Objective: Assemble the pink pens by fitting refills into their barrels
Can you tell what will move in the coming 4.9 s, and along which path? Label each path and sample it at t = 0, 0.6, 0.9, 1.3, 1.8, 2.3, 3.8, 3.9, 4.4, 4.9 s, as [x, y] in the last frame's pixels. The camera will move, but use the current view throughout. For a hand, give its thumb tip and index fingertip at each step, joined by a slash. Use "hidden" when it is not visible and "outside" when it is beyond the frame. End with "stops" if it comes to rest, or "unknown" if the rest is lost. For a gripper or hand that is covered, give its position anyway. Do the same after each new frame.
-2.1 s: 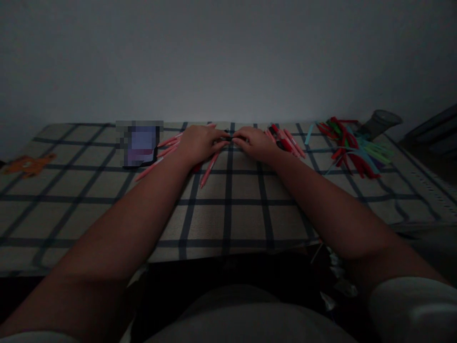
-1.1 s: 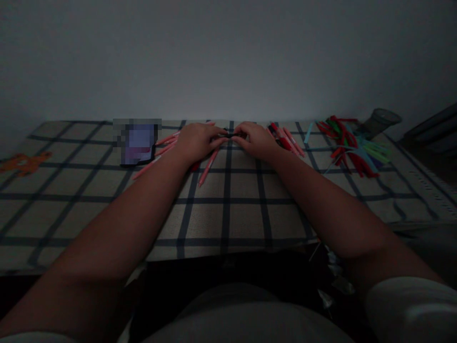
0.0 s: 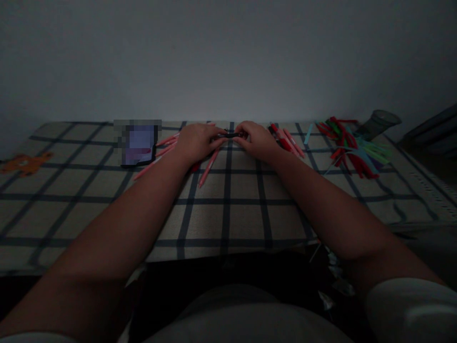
right hand: [232, 139]/[234, 137] [231, 134]/[233, 140] [233, 139]/[233, 137] [231, 138]/[233, 136] [231, 138]/[233, 139] [232, 141]/[232, 137] [228, 146]/[231, 146] [228, 146]/[231, 146] [227, 147]/[230, 148] [231, 142]/[231, 147]

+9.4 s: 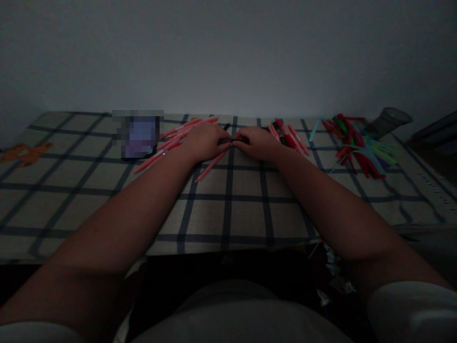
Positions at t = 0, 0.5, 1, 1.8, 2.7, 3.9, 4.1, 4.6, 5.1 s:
black pen barrel: [236, 139] [237, 139] [237, 139] [236, 140] [237, 134] [239, 128] [239, 129] [241, 129] [253, 121]
left hand: [231, 144]/[229, 145] [231, 143]/[228, 144] [231, 144]/[228, 144] [231, 144]/[228, 145] [228, 138]/[230, 135] [226, 133]/[229, 129] [227, 134]/[228, 129] [226, 134]/[228, 131] [222, 129]/[222, 127]
right hand: [233, 144]/[234, 143] [234, 144]/[234, 143] [233, 144]/[234, 143] [232, 144]/[234, 144] [237, 137]/[235, 137] [241, 133]/[239, 129] [240, 133]/[237, 127] [242, 134]/[238, 131] [252, 124]/[249, 121]

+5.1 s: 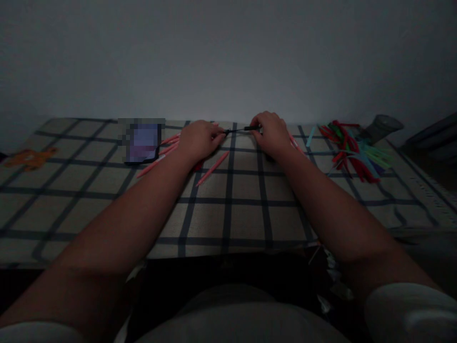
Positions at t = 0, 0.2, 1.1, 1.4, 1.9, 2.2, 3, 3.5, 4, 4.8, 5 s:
black pen barrel: [252, 128] [255, 126] [248, 141] stops
thin pen refill: [234, 131] [230, 129] [235, 133] [233, 138] [235, 138] [235, 135] [231, 133] [237, 135] [235, 141] [242, 144] [243, 145]
left hand: [222, 135]/[222, 133] [221, 133]/[220, 131] [222, 138]/[224, 136] [224, 141]/[226, 139] [225, 141]/[226, 138] [222, 137]/[224, 136] [220, 137]/[221, 134] [223, 139]/[224, 137] [228, 142]/[229, 141] [220, 128]/[219, 127] [219, 129]/[219, 127]
right hand: [251, 130]/[248, 127] [253, 126]/[252, 126] [246, 135]/[243, 133] [240, 140]/[235, 140] [243, 140]/[239, 141] [246, 140]/[243, 139] [249, 143]/[249, 144] [249, 130]/[249, 133] [238, 142]/[236, 143] [250, 149]/[252, 152] [249, 151]/[253, 154]

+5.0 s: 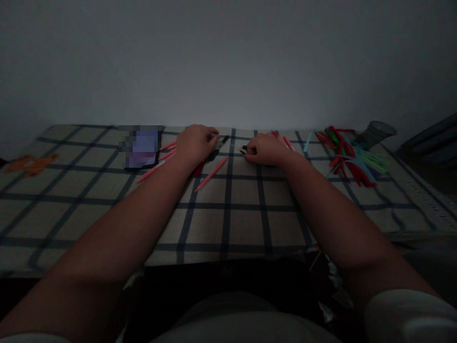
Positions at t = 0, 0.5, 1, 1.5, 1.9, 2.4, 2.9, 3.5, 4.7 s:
left hand: [219, 135]/[219, 133] [224, 132]/[224, 127] [229, 137]/[234, 135] [236, 148]/[239, 142] [237, 150]/[240, 144] [236, 148]/[240, 144] [236, 150]/[241, 145] [238, 152]/[243, 148] [235, 150]/[239, 145]
right hand: [248, 156]/[252, 159] [247, 154]/[252, 156] [243, 147]/[247, 150] [239, 144]/[236, 137] [240, 143]/[236, 141] [241, 147]/[235, 144] [236, 152]/[237, 150] stops

